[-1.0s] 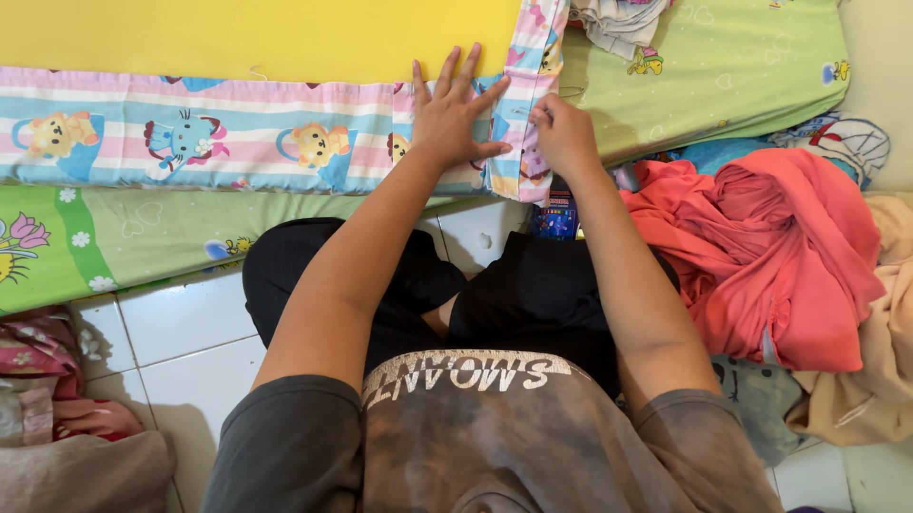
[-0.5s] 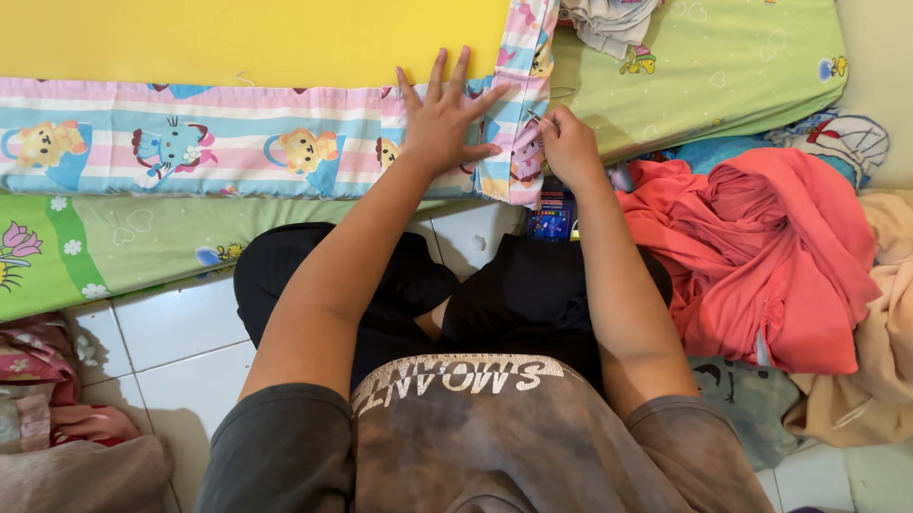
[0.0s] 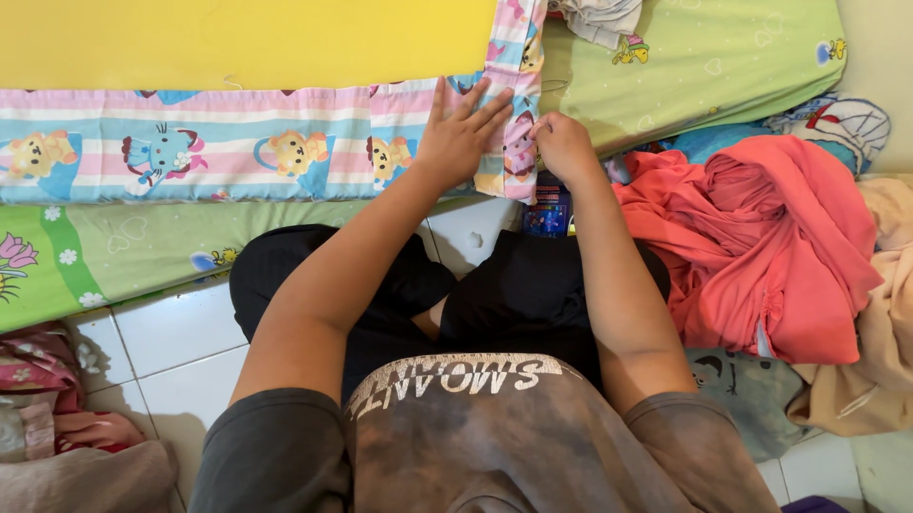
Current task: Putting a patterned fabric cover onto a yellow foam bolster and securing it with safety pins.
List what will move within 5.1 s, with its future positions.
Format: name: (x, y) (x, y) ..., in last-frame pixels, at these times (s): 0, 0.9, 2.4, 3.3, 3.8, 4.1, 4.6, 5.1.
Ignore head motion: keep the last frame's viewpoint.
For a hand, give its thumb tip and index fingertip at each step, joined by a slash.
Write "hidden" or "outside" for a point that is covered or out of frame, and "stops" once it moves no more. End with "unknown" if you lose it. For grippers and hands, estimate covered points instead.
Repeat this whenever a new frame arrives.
metal safety pin: (532, 128) (507, 106) (520, 130) (530, 128) (531, 144) (540, 125) (531, 118) (517, 115)
left hand: (476, 139)/(510, 105) (481, 143)/(507, 105) (507, 136)/(517, 91) (509, 139)/(527, 87) (516, 128)/(523, 83) (515, 119)/(530, 74) (514, 110)/(533, 68) (519, 96)/(520, 69)
right hand: (539, 126)/(534, 132) (514, 128)/(528, 117) (525, 151)/(529, 145) (530, 151)/(536, 143) (528, 144)/(531, 140) (539, 126)/(552, 123) (536, 120)/(541, 118) (523, 120)/(525, 118)

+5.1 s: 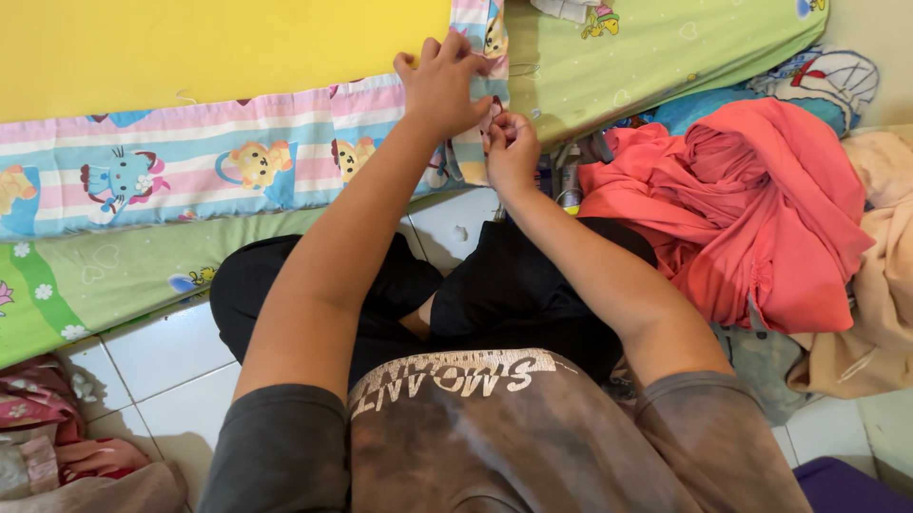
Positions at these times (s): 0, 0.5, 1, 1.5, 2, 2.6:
metal safety pin: (488, 121) (488, 113) (488, 107) (488, 102) (489, 110) (496, 111)
left hand: (485, 105)/(483, 78) (484, 103)/(483, 79) (484, 99)/(478, 71) (483, 96)/(480, 71) (488, 102)/(483, 65) (492, 98)/(487, 50)
right hand: (494, 126)/(496, 123) (493, 114)/(499, 111) (493, 107)/(498, 104) (492, 98)/(495, 97) (491, 114)/(494, 113) (501, 104)/(504, 100)

